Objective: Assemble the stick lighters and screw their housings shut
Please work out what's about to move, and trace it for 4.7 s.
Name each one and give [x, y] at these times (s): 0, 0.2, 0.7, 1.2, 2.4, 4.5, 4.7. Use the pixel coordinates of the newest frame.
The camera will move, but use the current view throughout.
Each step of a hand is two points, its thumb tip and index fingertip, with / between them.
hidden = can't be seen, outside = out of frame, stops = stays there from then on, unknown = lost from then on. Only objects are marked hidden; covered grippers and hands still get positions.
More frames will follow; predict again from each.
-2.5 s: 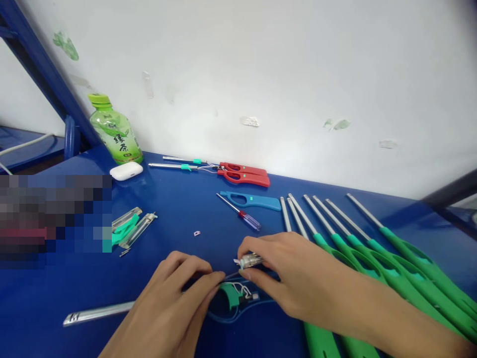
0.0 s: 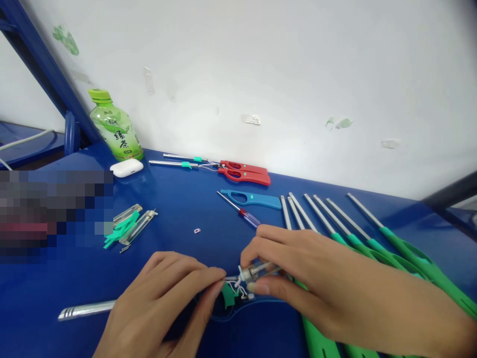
clear fuel canister: [260, 271] [262, 270] [263, 272] [264, 278] [262, 290] [254, 286] [258, 280]
left hand: [211, 277]/[225, 274] [209, 279]/[222, 277] [238, 294]/[231, 277] [205, 280]/[224, 282] [207, 283]/[231, 292] [207, 285]/[229, 291] [208, 282]/[227, 286]
right hand: [250, 281]/[247, 288] [247, 283]/[246, 289] [249, 281]/[246, 285] [246, 291]/[244, 291] [246, 302]/[261, 311] [247, 288]/[251, 301] [252, 276]/[252, 288]

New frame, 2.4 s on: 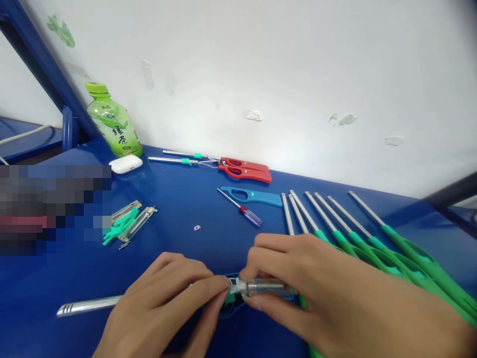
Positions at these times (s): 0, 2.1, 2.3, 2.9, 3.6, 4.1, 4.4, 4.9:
clear fuel canister: [262, 287] [255, 284] [258, 278] [253, 283] [254, 279] [254, 277] [256, 278] [253, 284]
right hand: [246, 300]/[262, 309] [247, 286]/[252, 299] [252, 274]/[252, 286] [253, 276]/[256, 297] [246, 278]/[252, 292] [241, 285]/[249, 290] [245, 282]/[250, 288] [249, 285]/[256, 298]

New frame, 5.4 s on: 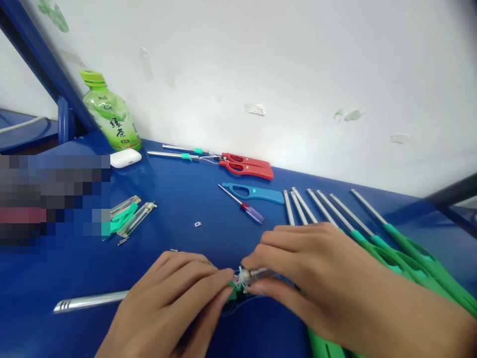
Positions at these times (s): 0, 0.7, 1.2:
clear fuel canister: [258, 273] [267, 271] [269, 275]
right hand: [247, 280]/[254, 285] [260, 276]/[260, 280] [263, 282]/[267, 288]

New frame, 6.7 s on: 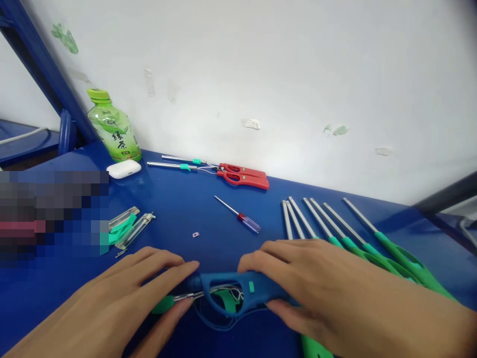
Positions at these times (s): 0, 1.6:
blue housing cover: [246, 291] [236, 304]
left hand: [208, 317]/[209, 284] [181, 298]/[213, 299]
right hand: [273, 303]/[241, 278] [265, 340]/[231, 288]

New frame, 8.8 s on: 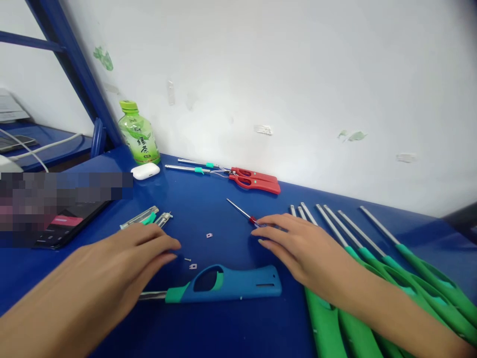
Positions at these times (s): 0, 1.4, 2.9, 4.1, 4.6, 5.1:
red and purple screwdriver: [252, 220] [272, 206] [287, 251] [289, 244] [288, 246] [309, 254]
small screw: [187, 260] hidden [228, 268] [225, 264] [223, 268] [248, 275]
left hand: [157, 250]/[174, 248] [215, 248]/[214, 249] [221, 266]/[221, 248] [214, 267]/[213, 250] [220, 273]/[214, 243] [240, 276]/[238, 239]
right hand: [265, 238]/[251, 237] [278, 217]/[270, 222] [293, 240]/[301, 262] [297, 224]/[303, 241] [293, 227]/[306, 246] [318, 251]/[309, 241]

